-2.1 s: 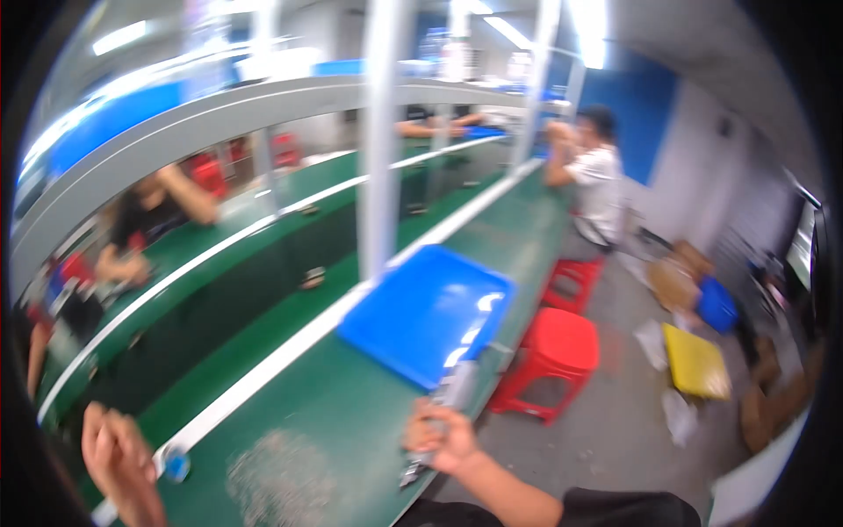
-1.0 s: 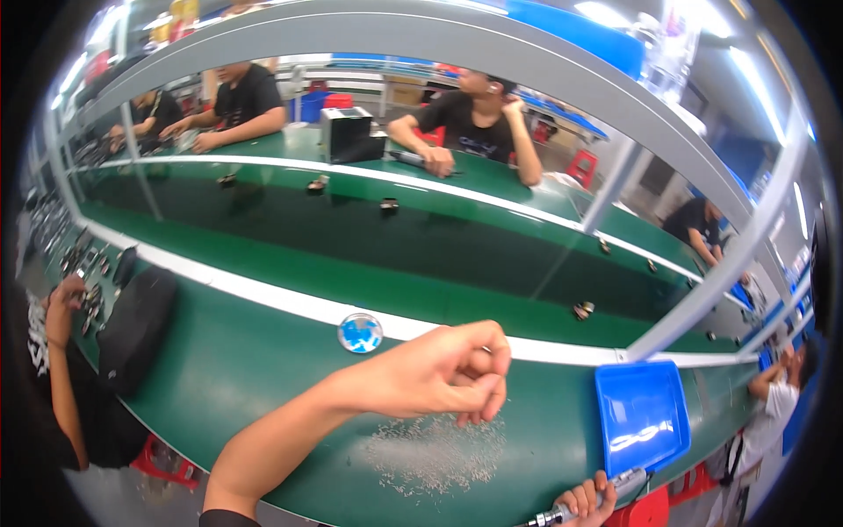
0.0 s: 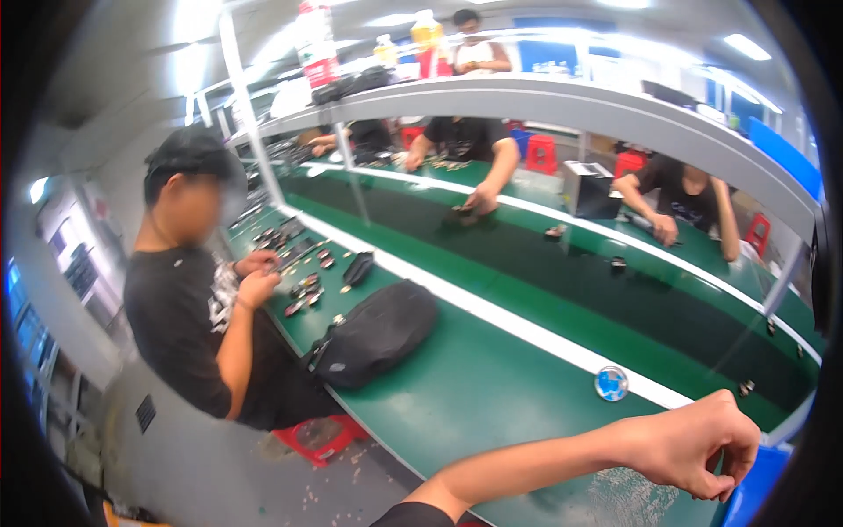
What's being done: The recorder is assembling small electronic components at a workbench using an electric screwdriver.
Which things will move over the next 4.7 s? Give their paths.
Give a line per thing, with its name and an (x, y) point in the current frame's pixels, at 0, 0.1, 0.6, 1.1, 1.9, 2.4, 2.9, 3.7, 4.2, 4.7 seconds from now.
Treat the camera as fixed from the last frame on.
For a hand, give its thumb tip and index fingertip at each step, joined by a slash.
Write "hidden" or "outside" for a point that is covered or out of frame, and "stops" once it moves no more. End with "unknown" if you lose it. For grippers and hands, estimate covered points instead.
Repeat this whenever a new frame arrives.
left hand: (713, 475)/(717, 466) (714, 497)/(718, 488) (717, 480)/(721, 487) (684, 441)/(691, 440) (638, 458)/(648, 455) (643, 423)/(647, 421) (646, 465)/(649, 458) outside stops

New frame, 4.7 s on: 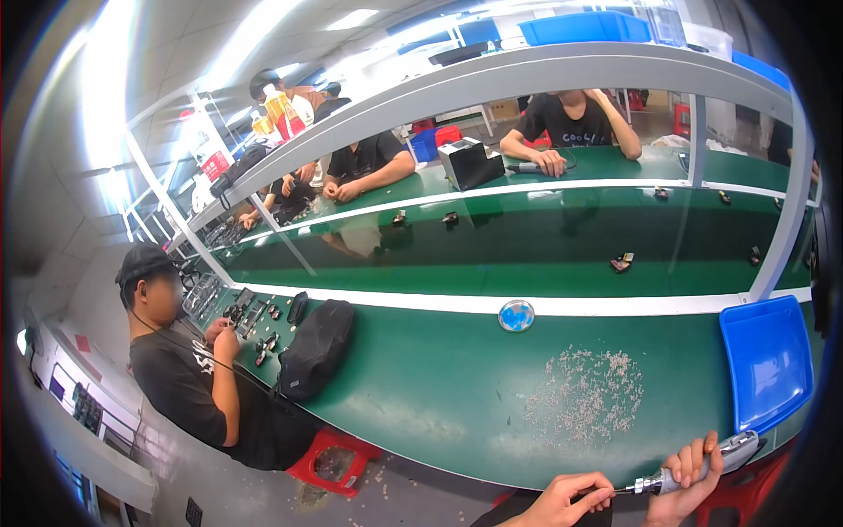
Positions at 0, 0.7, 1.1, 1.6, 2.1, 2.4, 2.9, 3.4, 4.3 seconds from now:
grey electric screwdriver: (698, 465) (699, 469) (692, 465) (700, 452) (702, 455) (702, 449) (702, 456) (683, 496) (671, 501)
small black electronic module with battery: (622, 263) (622, 263) (622, 263) (622, 263) (622, 263) (636, 241) (687, 332) (665, 454) hidden
left hand: (609, 489)/(609, 496) (611, 494)/(606, 497) (605, 492)/(604, 490) (565, 398)/(564, 399) (593, 277)/(579, 260) (578, 268)/(572, 252) (644, 373)/(662, 349) (637, 478)/(659, 454) (643, 488)/(638, 478)
right hand: (717, 446)/(711, 447) (714, 449)/(709, 451) (712, 443)/(706, 447) (719, 435)/(712, 439) (715, 447)/(710, 440) (712, 437)/(708, 436) (715, 442)/(709, 443) (696, 481)/(690, 483) (681, 481)/(676, 486)

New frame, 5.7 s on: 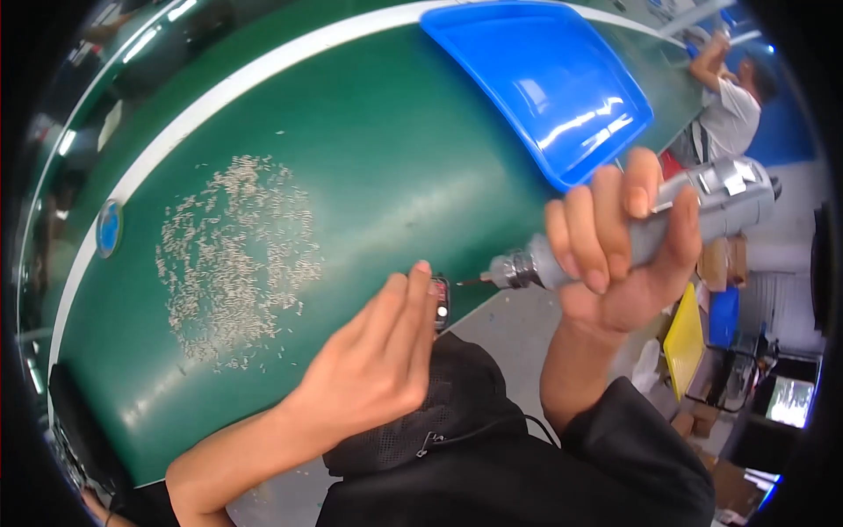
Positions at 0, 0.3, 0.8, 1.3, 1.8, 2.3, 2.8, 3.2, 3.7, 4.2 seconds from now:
grey electric screwdriver: (639, 231) (625, 226) (620, 228) (571, 233) (594, 213) (576, 226) (562, 223) (555, 237) (552, 221) (561, 238)
small black electronic module with battery: (439, 302) (453, 304) (464, 305) (421, 321) (367, 341) (116, 382) (115, 398) stops
left hand: (406, 334)/(421, 295) (413, 332)/(435, 292) (424, 341)/(442, 294) (459, 334)/(454, 277) (362, 362)/(348, 318) (135, 380)/(95, 359) (168, 289)/(161, 274) (191, 297)/(184, 280) (174, 275)/(163, 276) (248, 336)/(237, 329)
right hand: (697, 192)/(644, 204) (671, 184)/(617, 207) (655, 191)/(609, 226) (596, 195)/(594, 212) (621, 168)/(613, 174) (599, 191)/(585, 196) (583, 184)/(570, 192) (589, 195)/(569, 200) (575, 185)/(562, 187) (591, 196)/(581, 199)

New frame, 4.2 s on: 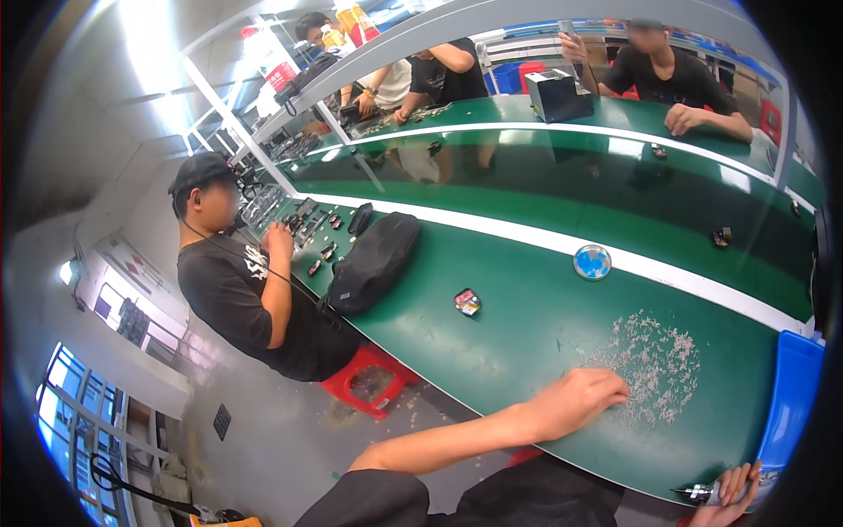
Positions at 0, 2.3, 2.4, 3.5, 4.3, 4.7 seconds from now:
grey electric screwdriver: (731, 490) (720, 489) (722, 495) (736, 473) (721, 483) (722, 480)
small black electronic module with battery: (722, 237) (722, 237) (722, 237) (722, 237) (722, 237) (680, 216)
left hand: (617, 401)/(619, 392) (647, 494)/(644, 493) (646, 494)/(642, 494) (611, 420)/(616, 409) (639, 231)/(634, 214) (640, 218)/(638, 196)
right hand: (757, 475)/(753, 475) (755, 481)/(746, 481) (753, 481)/(744, 481) (747, 453)/(739, 457) (744, 470)/(736, 473) (739, 471)/(732, 471)

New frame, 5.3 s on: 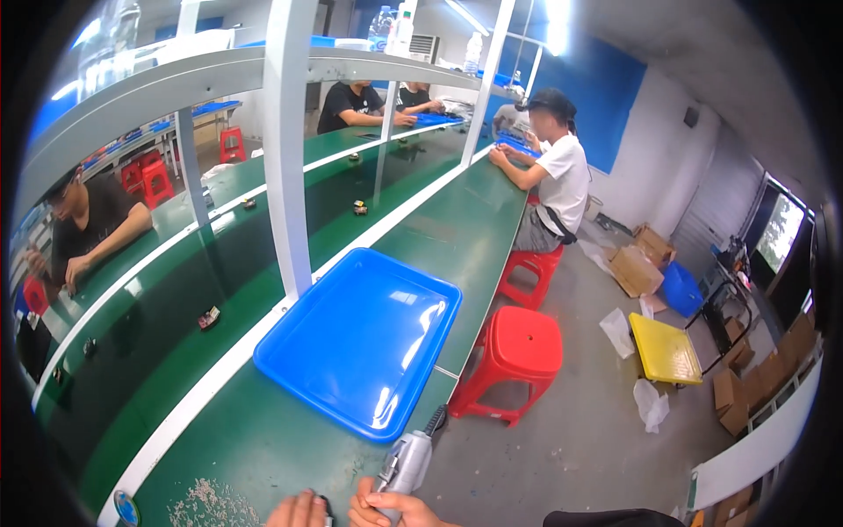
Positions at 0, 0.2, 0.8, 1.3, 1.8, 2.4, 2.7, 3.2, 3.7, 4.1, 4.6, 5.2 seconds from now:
grey electric screwdriver: (402, 477) (411, 493) (390, 525) (388, 517) (389, 521) outside outside outside outside outside outside outside
small black electronic module with battery: (325, 510) (332, 523) outside outside outside outside outside outside outside outside stops
left hand: outside/(310, 497) outside/(327, 512) outside/(333, 524) outside outside outside/(326, 526) outside outside/(325, 526) outside/(326, 526) outside/(336, 526) stops
right hand: (368, 496)/(374, 508) (379, 513)/(384, 523) outside outside outside outside outside outside outside outside outside outside

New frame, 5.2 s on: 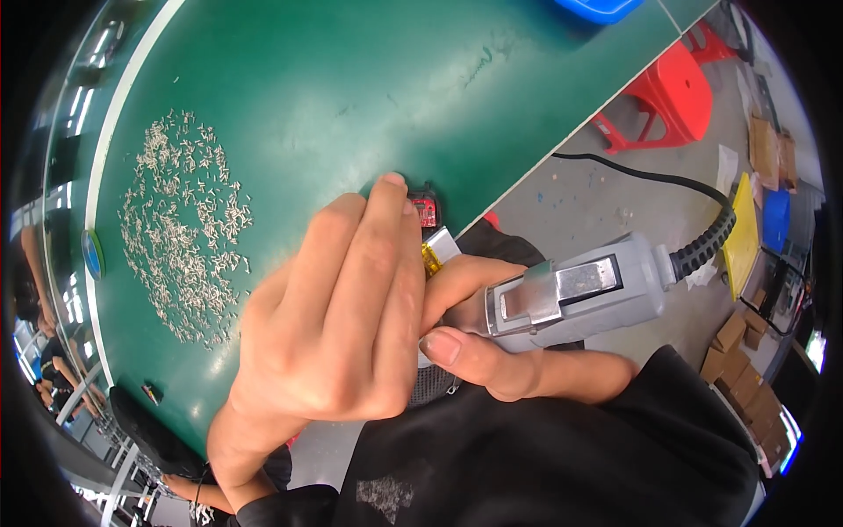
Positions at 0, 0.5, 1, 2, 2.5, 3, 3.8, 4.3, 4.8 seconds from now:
grey electric screwdriver: (553, 300) (561, 300) (685, 187) (511, 156) (725, 167) (532, 125) (545, 127) (545, 110) (553, 110)
small black electronic module with battery: (427, 224) (425, 222) (441, 225) (441, 216) (366, 325) (155, 398) stops
left hand: (411, 246)/(390, 208) (383, 266)/(377, 213) (382, 254)/(386, 209) (382, 254)/(379, 209) (358, 334)/(339, 295) (172, 356)/(147, 348) (184, 328)/(168, 316) (181, 318)/(167, 309) (181, 314)/(170, 312)
right hand: (429, 350)/(412, 329) (447, 357)/(433, 343) unknown

